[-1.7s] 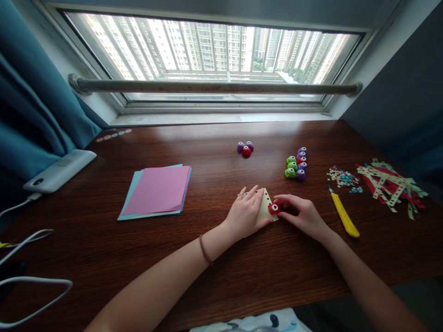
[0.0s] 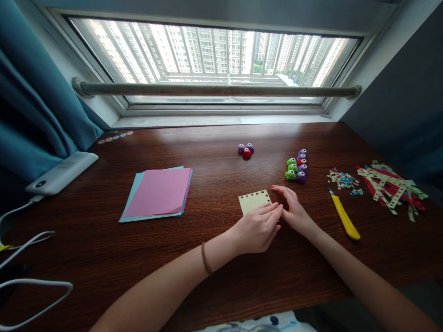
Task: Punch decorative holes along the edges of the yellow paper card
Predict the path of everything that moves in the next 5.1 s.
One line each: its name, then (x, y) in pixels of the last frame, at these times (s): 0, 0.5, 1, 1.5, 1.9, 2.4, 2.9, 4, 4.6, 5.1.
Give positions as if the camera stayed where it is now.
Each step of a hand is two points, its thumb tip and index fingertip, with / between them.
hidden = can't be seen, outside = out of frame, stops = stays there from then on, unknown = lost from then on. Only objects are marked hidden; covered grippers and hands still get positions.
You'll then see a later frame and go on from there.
yellow paper card: (253, 201) (253, 201) (253, 201) (265, 206) (270, 207) (270, 208) (269, 208) (268, 205) (265, 222) (265, 225)
red craft punch: hidden hidden hidden (276, 209) (290, 190) (295, 186) (293, 186) (294, 182) stops
left hand: (279, 228)/(286, 211) (278, 227)/(285, 211) (273, 224)/(285, 207) (271, 223)/(269, 196) (271, 222)/(269, 195) (269, 224)/(270, 197) (266, 224)/(271, 200) (270, 221)/(273, 198) (266, 209)/(267, 209) (267, 208)/(267, 211)
right hand: (278, 205)/(273, 190) (278, 206)/(270, 194) (276, 203)/(272, 193) (280, 212)/(278, 204) (291, 196)/(291, 188) (296, 189)/(300, 183) (289, 193)/(292, 190) (277, 205)/(275, 206) (274, 211)/(270, 212) (272, 210)/(270, 212)

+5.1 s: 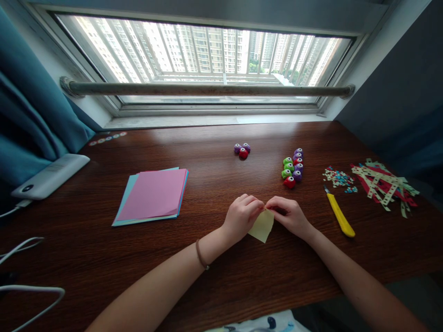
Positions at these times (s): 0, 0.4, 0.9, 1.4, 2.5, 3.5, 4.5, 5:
yellow paper card: (262, 225) (266, 238) (267, 229) (264, 229) (258, 214) (252, 205) (252, 201) (259, 205)
left hand: (263, 208)/(263, 211) (269, 217)/(268, 220) (263, 210)/(263, 212) (263, 213)/(263, 214) (258, 208)/(266, 199) (265, 219)/(265, 206) (262, 209)/(264, 211) (264, 211)/(264, 212)
right hand: (268, 210)/(266, 212) (276, 218)/(274, 223) (299, 188)/(297, 187) (338, 178)/(340, 180) (346, 173)/(344, 171) (265, 209)/(265, 212) (266, 208)/(264, 209) (266, 209)/(267, 211)

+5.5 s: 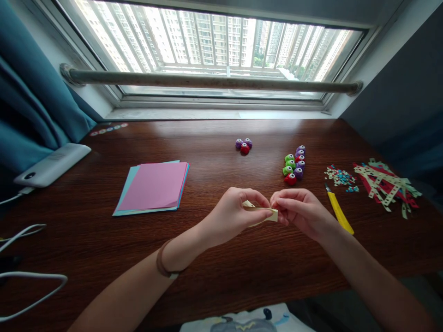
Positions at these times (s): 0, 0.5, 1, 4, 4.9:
yellow paper card: (263, 212) (234, 217) (236, 195) (249, 198) (249, 197)
left hand: (275, 212)/(271, 215) (257, 216)/(261, 220) (250, 215)/(260, 223) (261, 215)/(264, 212) (258, 218)/(261, 201)
right hand: (277, 203)/(273, 208) (268, 221)/(267, 220) (272, 221)/(259, 221) (339, 136)/(341, 136) (255, 146)/(253, 140)

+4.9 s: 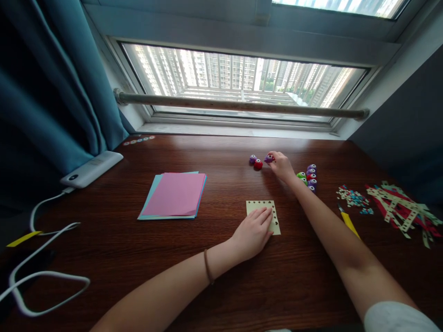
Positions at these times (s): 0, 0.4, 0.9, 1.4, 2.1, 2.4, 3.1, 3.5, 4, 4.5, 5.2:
purple craft punch: (269, 159) (288, 216) (289, 220) (286, 221) (284, 224) (282, 225) (279, 225) (280, 224) hidden hidden (280, 225)
left hand: (273, 233)/(275, 216) (273, 231)/(275, 216) (272, 224)/(276, 219) (272, 224)/(276, 220) (273, 228)/(273, 212) (273, 227)/(273, 210) (275, 229)/(273, 211) (275, 230)/(274, 211) (280, 238)/(286, 218) (279, 236)/(289, 222) (267, 226)/(274, 207)
right hand: (270, 163)/(267, 157) (290, 224)/(288, 215) (291, 228)/(287, 220) (287, 230)/(286, 220) (285, 233)/(284, 224) (288, 231)/(282, 220) (285, 230)/(281, 222) (285, 231)/(281, 222) (279, 217)/(278, 202) (282, 219)/(277, 203) (280, 233)/(278, 218)

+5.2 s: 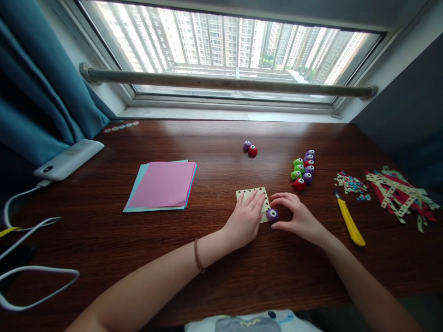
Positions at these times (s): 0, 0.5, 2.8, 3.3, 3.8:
purple craft punch: (273, 215) (298, 193) (299, 190) hidden hidden
left hand: (260, 215)/(267, 196) (260, 216)/(268, 198) (269, 234)/(275, 228) (269, 234)/(277, 227) (271, 236)/(278, 231)
right hand: (272, 222)/(271, 207) (298, 195)/(300, 189) (363, 174)/(360, 177) (297, 193)/(293, 198) (285, 179)/(280, 180)

